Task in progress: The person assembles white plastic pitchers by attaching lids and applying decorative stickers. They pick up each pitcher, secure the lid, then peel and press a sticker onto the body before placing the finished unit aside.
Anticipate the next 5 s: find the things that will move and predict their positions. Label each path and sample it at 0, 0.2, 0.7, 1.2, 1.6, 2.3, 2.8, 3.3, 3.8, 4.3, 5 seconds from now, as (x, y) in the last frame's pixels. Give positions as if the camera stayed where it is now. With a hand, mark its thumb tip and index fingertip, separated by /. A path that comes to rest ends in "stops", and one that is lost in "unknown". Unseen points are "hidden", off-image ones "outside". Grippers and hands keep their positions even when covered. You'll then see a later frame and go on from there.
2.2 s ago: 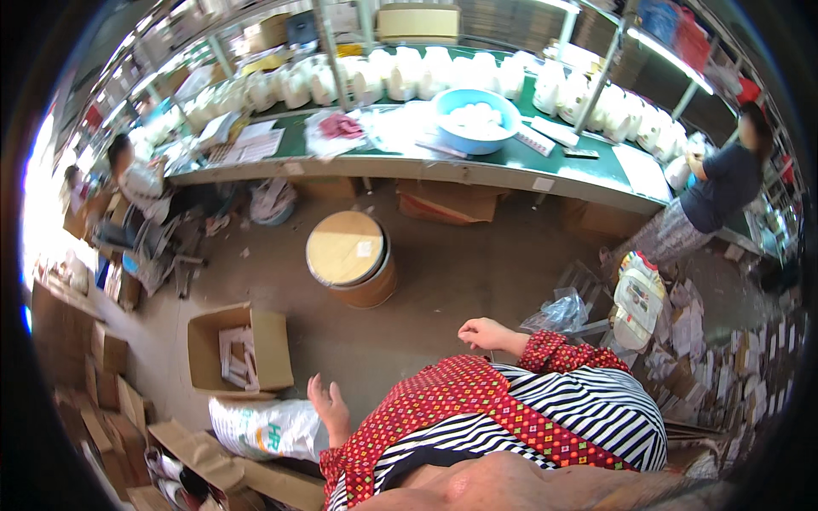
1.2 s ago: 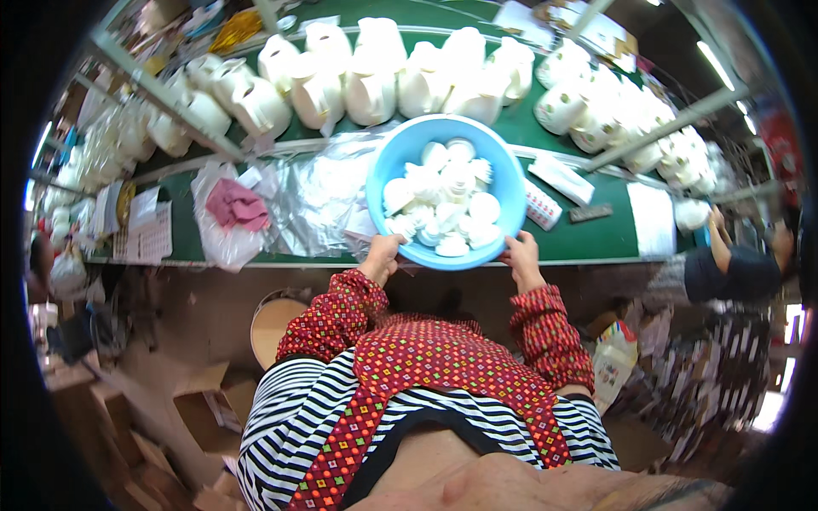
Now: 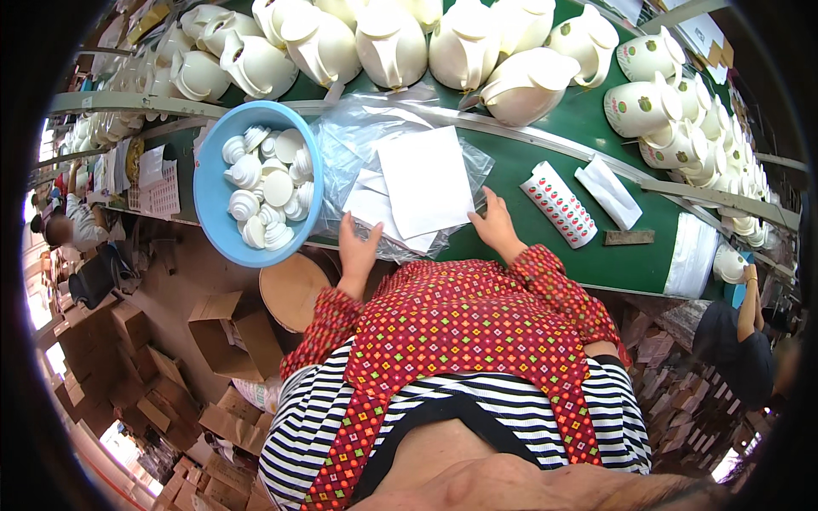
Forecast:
white paper sheets on clear plastic: (419, 183) (409, 180) (415, 180) (444, 181) stops
sheet of red and green stickers: (559, 204) (559, 204) (559, 204) (544, 198) (567, 216) (584, 260) (577, 269) (572, 264) (567, 254) (520, 201) (510, 176)
small red and green sticker: hidden hidden hidden hidden hidden hidden hidden hidden (618, 235) (621, 222) (647, 264)
left hand: (378, 227)/(347, 214) (397, 208)/(351, 187) (375, 198)/(356, 181) (486, 204)/(489, 179) (547, 218)/(555, 200) (568, 253)/(567, 243) (562, 255)/(559, 243) (563, 244)/(560, 236) (565, 226)/(559, 223) (517, 188)/(510, 180) (587, 60)/(612, 36)
right hand: (470, 215)/(484, 191) (447, 217)/(460, 187) (470, 219)/(471, 211) (561, 229)/(580, 200) (586, 230)/(588, 216) (630, 253)/(635, 239) (619, 260)/(634, 226) (612, 254)/(648, 206) (612, 238)/(639, 209) (620, 226)/(649, 188) (648, 267)/(677, 244)

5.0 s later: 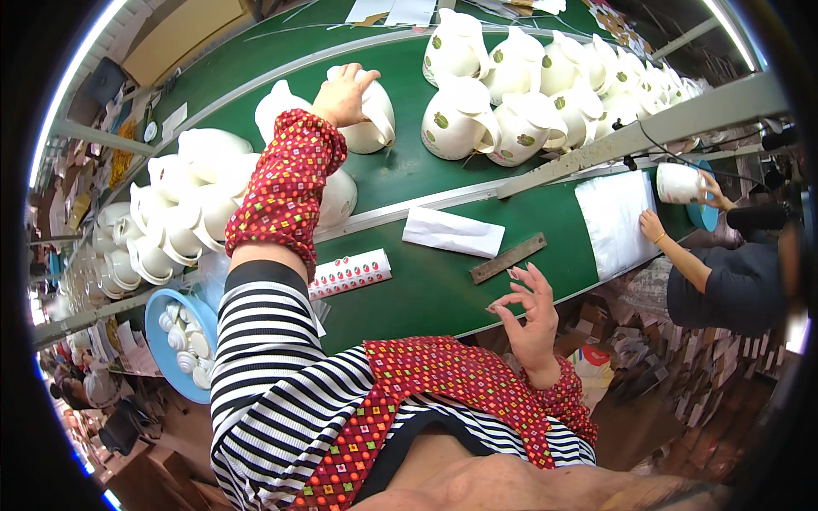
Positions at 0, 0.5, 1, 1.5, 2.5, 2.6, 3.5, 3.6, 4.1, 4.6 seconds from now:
white plastic pitcher: (366, 118) (393, 245) (388, 325) (381, 330) (392, 106) (396, 87) (405, 82) stops
white plastic pitcher: (335, 195) (335, 195) (335, 195) (335, 195) (335, 195) (335, 195) (334, 189) (336, 195) (382, 280) (377, 311)
small red and green sticker: (491, 308) (436, 367) (407, 395) (394, 395) hidden hidden hidden hidden hidden hidden
small red and green sticker: hidden (444, 320) hidden hidden hidden hidden hidden hidden (415, 357) (392, 369)
left hand: (366, 118)/(378, 73) (382, 182)/(397, 164) (376, 275)/(410, 244) (367, 280)/(401, 250) (403, 105)/(405, 54) (400, 90)/(406, 45) (309, 196)/(346, 170) (328, 202)/(364, 173) (374, 224)/(379, 226) (369, 260)/(375, 263)
right hand: (499, 307)/(527, 265) (453, 357)/(499, 268) (416, 390)/(414, 333) (404, 388)/(387, 366) (468, 317)/(516, 260) (474, 313)/(516, 260) (458, 324)/(483, 279) (458, 326)/(483, 283) (421, 357)/(426, 317) (393, 373)/(397, 326)

